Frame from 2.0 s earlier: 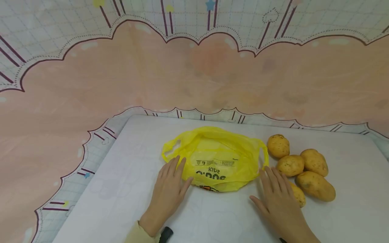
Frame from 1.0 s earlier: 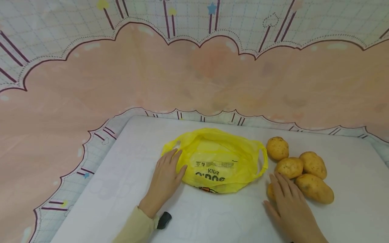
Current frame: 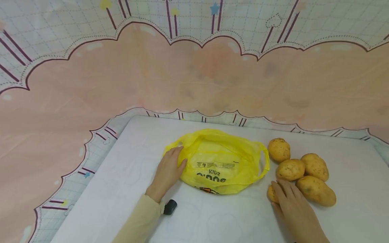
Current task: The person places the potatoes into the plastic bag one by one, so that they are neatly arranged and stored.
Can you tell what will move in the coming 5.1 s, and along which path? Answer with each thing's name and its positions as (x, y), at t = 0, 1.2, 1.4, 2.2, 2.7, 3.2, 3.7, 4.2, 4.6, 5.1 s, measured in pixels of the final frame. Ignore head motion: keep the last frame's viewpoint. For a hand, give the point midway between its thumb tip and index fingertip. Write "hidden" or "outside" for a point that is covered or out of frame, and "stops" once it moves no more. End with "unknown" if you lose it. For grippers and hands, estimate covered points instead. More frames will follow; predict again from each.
yellow potato: (281, 194) (278, 193) (280, 194) (276, 190) (267, 188) (258, 185) (250, 178) (243, 173) (238, 168) (230, 165)
right hand: (266, 194) (267, 194) (268, 194) (263, 191) (254, 188) (242, 181) (237, 178) (230, 174) (224, 170) (218, 165)

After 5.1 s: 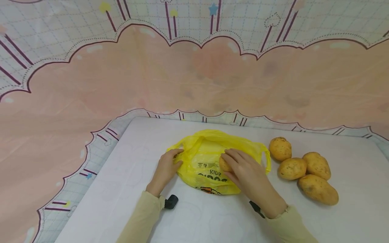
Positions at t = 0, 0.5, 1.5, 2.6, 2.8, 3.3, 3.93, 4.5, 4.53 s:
yellow potato: (230, 163) (222, 159) (213, 153) (206, 148) stops
right hand: (219, 165) (211, 160) (202, 155) (195, 150) (194, 150) (193, 147) (192, 145) stops

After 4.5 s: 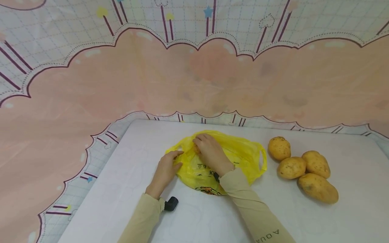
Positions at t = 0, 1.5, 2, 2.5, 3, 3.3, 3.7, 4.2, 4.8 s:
right hand: (190, 145) (200, 152) (207, 154) (212, 156) (223, 158) (229, 159) (236, 158) (243, 159) (254, 161)

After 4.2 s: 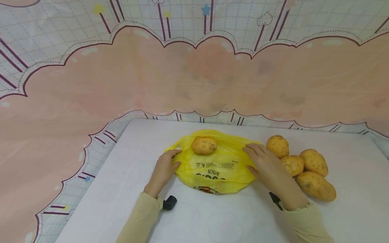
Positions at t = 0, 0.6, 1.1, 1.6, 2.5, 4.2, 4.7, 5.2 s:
yellow potato: (291, 165) (291, 165) (291, 165) (291, 165) (289, 167) (285, 159) (280, 154) (275, 150)
right hand: (241, 158) (252, 160) (261, 161) (269, 161) (278, 167) (277, 161) (272, 155) (266, 151)

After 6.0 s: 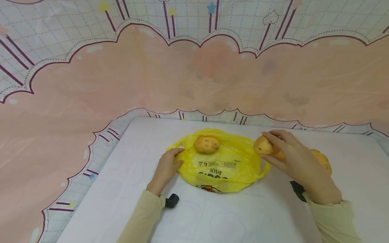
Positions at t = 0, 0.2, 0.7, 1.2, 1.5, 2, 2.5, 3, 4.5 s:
yellow potato: (267, 146) (264, 146) (254, 148) (247, 150) (243, 151) (239, 152) (233, 152) (232, 152) (232, 147)
right hand: (258, 146) (254, 145) (244, 147) (239, 150) (235, 151) (229, 151) (223, 150) (221, 148) (220, 142)

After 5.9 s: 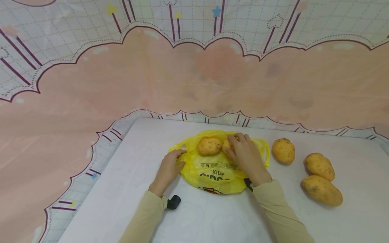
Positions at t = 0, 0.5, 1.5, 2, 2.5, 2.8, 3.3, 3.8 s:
right hand: (222, 143) (227, 142) (245, 142) (252, 141) (261, 140) (265, 140) (268, 141) (271, 144)

